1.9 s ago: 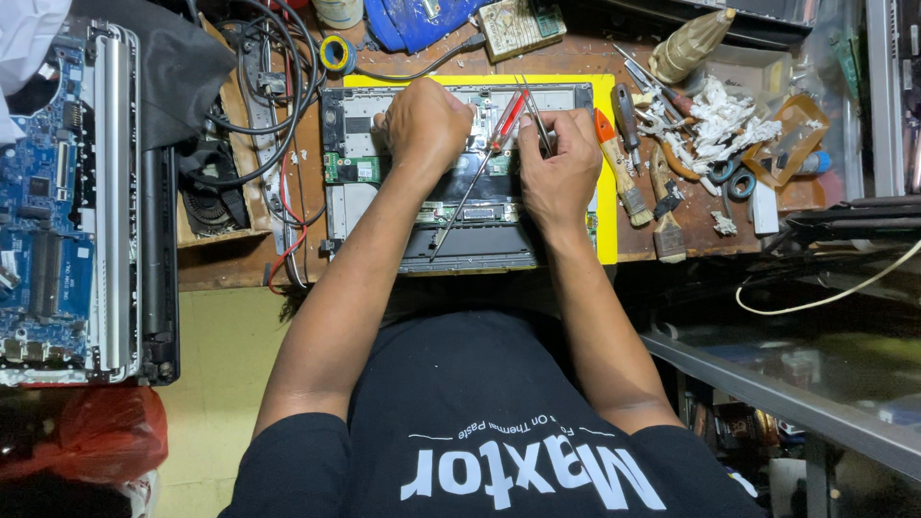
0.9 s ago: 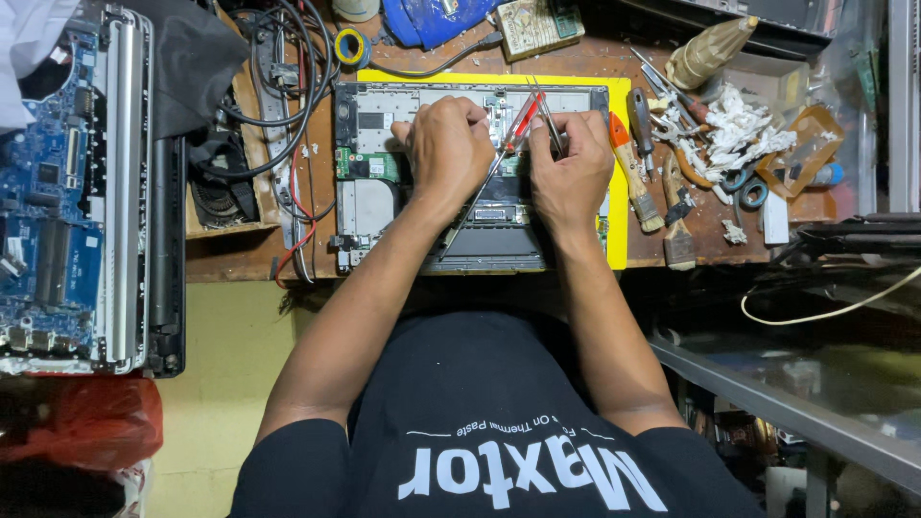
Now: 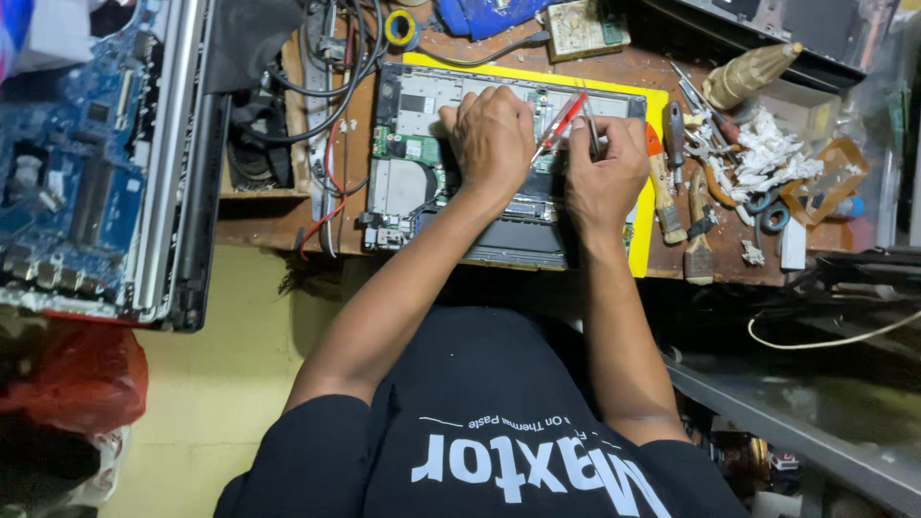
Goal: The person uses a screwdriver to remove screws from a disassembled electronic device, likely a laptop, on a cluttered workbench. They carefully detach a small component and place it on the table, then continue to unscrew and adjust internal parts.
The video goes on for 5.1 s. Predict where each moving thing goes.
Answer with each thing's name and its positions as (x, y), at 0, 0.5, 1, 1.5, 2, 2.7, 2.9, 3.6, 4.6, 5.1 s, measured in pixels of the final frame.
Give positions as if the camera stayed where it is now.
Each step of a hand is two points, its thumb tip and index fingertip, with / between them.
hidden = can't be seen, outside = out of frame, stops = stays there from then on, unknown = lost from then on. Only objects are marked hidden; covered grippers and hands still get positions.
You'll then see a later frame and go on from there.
red-handled screwdriver: (537, 155) (537, 155) (537, 155) (537, 155) (537, 155) (537, 155) (537, 155) (593, 158) (594, 182) (590, 188)
metal tweezers: (591, 125) (588, 123) (623, 128) (676, 130) (642, 199) stops
left hand: (519, 101)/(515, 122) (433, 161)/(399, 101) (477, 182)/(465, 124) (452, 182)/(451, 147) (574, 243)/(576, 215) (512, 206)/(508, 191) (507, 199)/(493, 208) (490, 206)/(489, 183) (477, 209)/(479, 201) (467, 197)/(475, 196)
right hand: (581, 121)/(579, 132) (581, 123)/(581, 135) (606, 116)/(598, 127) (690, 141)/(660, 132) (670, 183)/(676, 174) (685, 197)/(685, 197) (609, 195)/(610, 194) (537, 166)/(526, 168) (538, 182)/(533, 185) (547, 184)/(541, 188)

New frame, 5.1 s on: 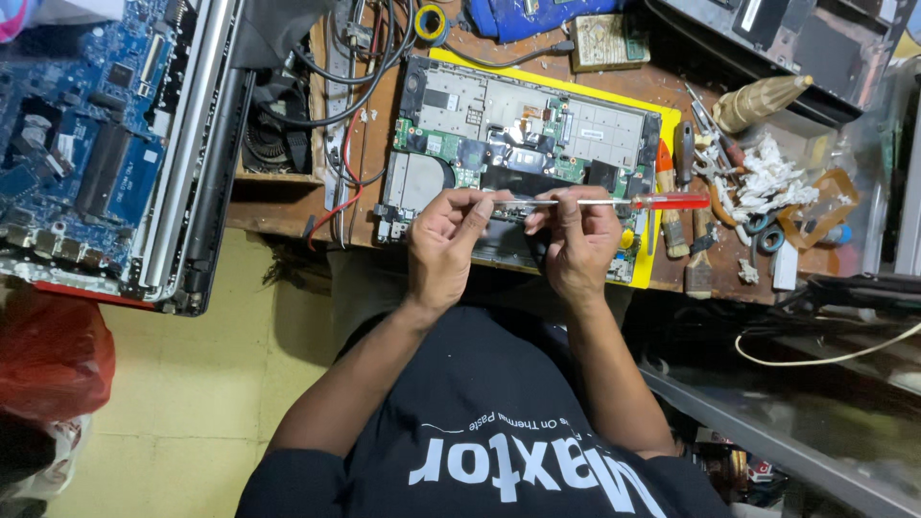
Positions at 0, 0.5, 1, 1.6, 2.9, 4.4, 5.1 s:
red-handled screwdriver: (604, 201) (612, 200) (617, 200) (608, 95) (555, 56) (648, 99) (681, 89)
left hand: (491, 201)/(498, 201) (491, 194)/(492, 194) (496, 194)/(498, 190) (527, 189)/(501, 153) (525, 102)/(536, 89) (505, 164)/(517, 133) (607, 189)/(599, 187)
right hand: (566, 195)/(558, 198) (571, 190)/(562, 195) (578, 190)/(567, 192) (542, 104)/(539, 110) (549, 22)/(564, 6) (601, 125)/(590, 119) (649, 141)/(621, 128)

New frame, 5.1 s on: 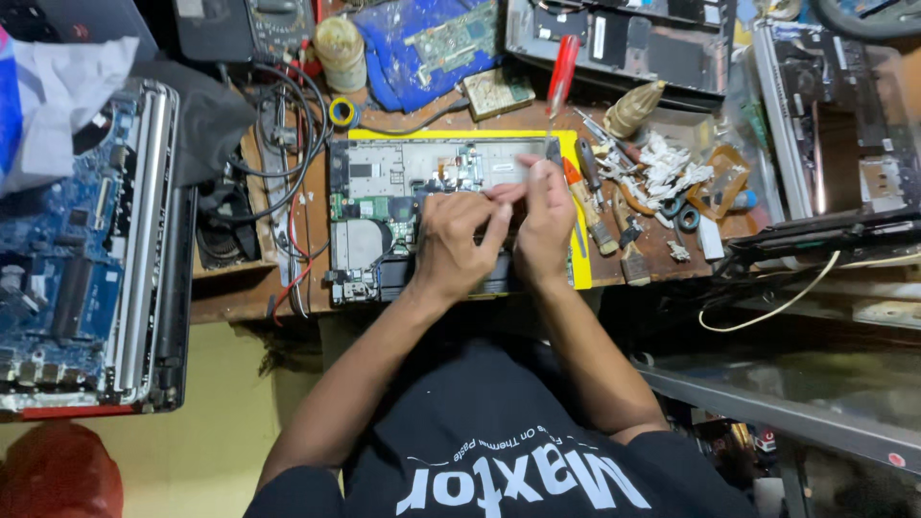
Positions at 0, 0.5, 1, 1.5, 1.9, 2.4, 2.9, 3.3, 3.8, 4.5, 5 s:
red-handled screwdriver: (551, 118) (593, 47) (604, 46) (604, 66) (547, 79) (492, 128) (473, 139) (443, 163) (447, 160) stops
laptop cooling fan with heat pipe: hidden hidden outside outside (383, 124) (365, 205) (382, 217) stops
left hand: (511, 212)/(506, 212) (519, 2)/(525, 6) outside outside (331, 140)/(327, 138) (306, 226)/(300, 207) (342, 231)/(335, 222) (313, 226)/(334, 208) (346, 242)/(339, 206) (355, 242)/(330, 216) (342, 235)/(330, 219)
right hand: (534, 165)/(513, 159) (572, 87)/(551, 82) (578, 89)/(559, 87) (580, 106)/(560, 110) (534, 125)/(520, 122) (488, 176)/(483, 181) (467, 191)/(473, 178) (451, 220)/(457, 192) (455, 212)/(458, 189) (457, 206)/(461, 185) (459, 201)/(461, 183)

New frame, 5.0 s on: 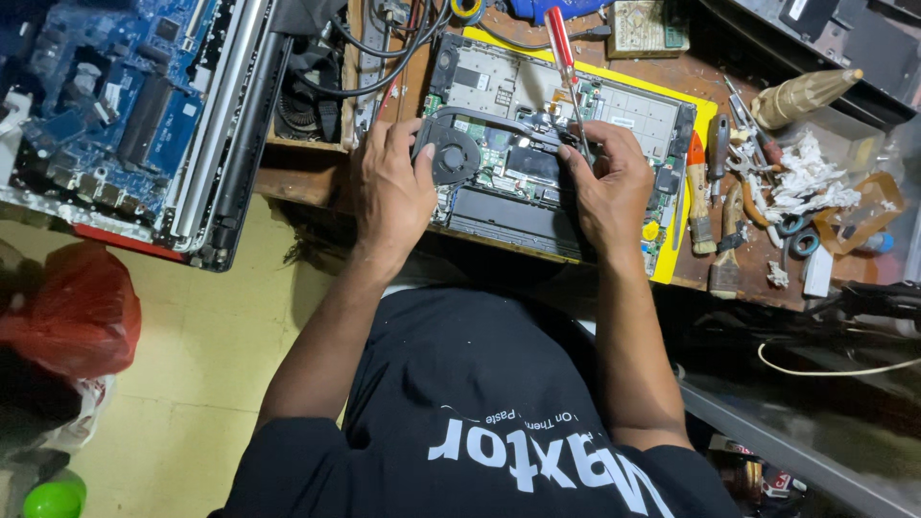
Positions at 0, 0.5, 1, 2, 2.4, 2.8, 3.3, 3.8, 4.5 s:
red-handled screwdriver: (573, 89) (583, 96) (573, 95) (589, 84) (588, 85) (587, 86) (612, 85) (677, 110) (620, 91)
left hand: (427, 147)/(420, 124) (478, 171)/(453, 112) (441, 154)/(434, 103) (431, 132)/(417, 132) (426, 123)/(418, 137) (426, 126)/(419, 142) (462, 136)/(440, 81) (528, 168)/(521, 146) (528, 171)/(531, 152)
right hand: (563, 147)/(573, 127) (583, 151)/(593, 150) (571, 153)/(586, 156) (579, 147)/(592, 149) (579, 146)/(592, 150) (577, 147)/(591, 152) (591, 148)/(606, 152) (658, 171)/(641, 177) (593, 153)/(606, 155)

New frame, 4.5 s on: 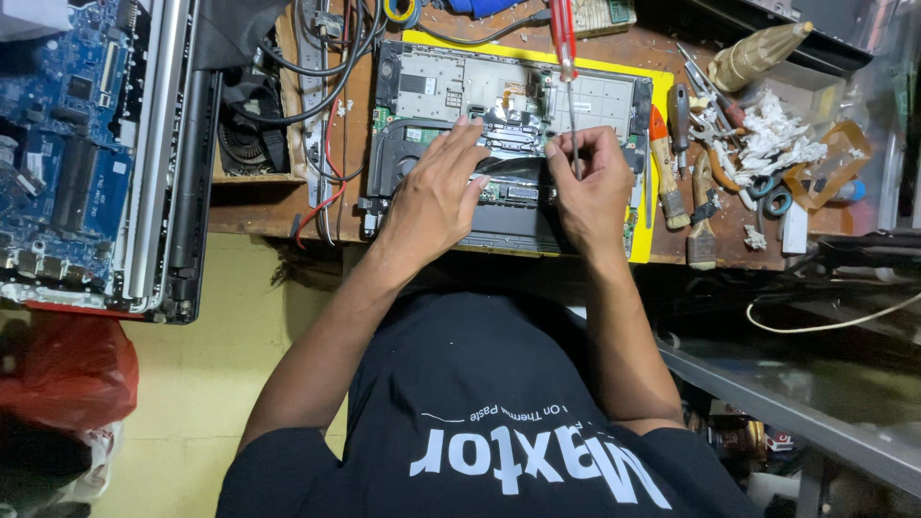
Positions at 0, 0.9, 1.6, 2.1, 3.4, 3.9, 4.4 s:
red-handled screwdriver: (568, 79) (684, 66) (621, 84) (596, 78) (601, 61) (598, 62) (627, 69)
left hand: (486, 175)/(487, 154) (533, 189)/(515, 137) (535, 189)/(516, 135) (553, 120)/(554, 104) (553, 99)/(579, 116) (557, 99)/(579, 115) (570, 105)/(594, 112)
right hand: (550, 146)/(564, 146) (624, 97)/(637, 89) (576, 100)/(577, 101) (563, 98)/(578, 107) (606, 37)/(608, 41) (595, 38)/(608, 54) (619, 48)/(643, 43)

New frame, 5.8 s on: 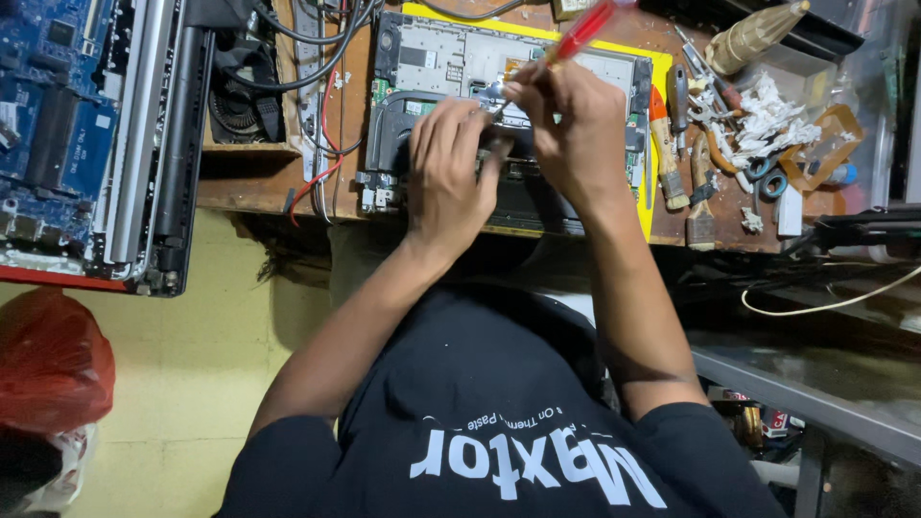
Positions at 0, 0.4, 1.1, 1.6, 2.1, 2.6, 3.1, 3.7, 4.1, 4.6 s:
red-handled screwdriver: (547, 62) (515, 39) (534, 29) (539, 22) (540, 10) (539, 33) (571, 45) (665, 89) (650, 87) (607, 73)
left hand: (509, 142)/(488, 119) (494, 79)/(510, 90) (505, 72)/(509, 97) (507, 67)/(514, 92) (508, 82)/(522, 97) (508, 85)/(503, 105) (520, 112)/(524, 73) (502, 146)/(504, 106) (524, 180)/(521, 134) (544, 154)/(527, 108)
right hand: (515, 84)/(525, 84) (493, 58)/(521, 53) outside/(531, 38) outside/(560, 13) outside (505, 5)/(538, 28) (572, 12)/(586, 23) (601, 91)/(608, 86) (590, 104)/(590, 103) (561, 96)/(567, 96)

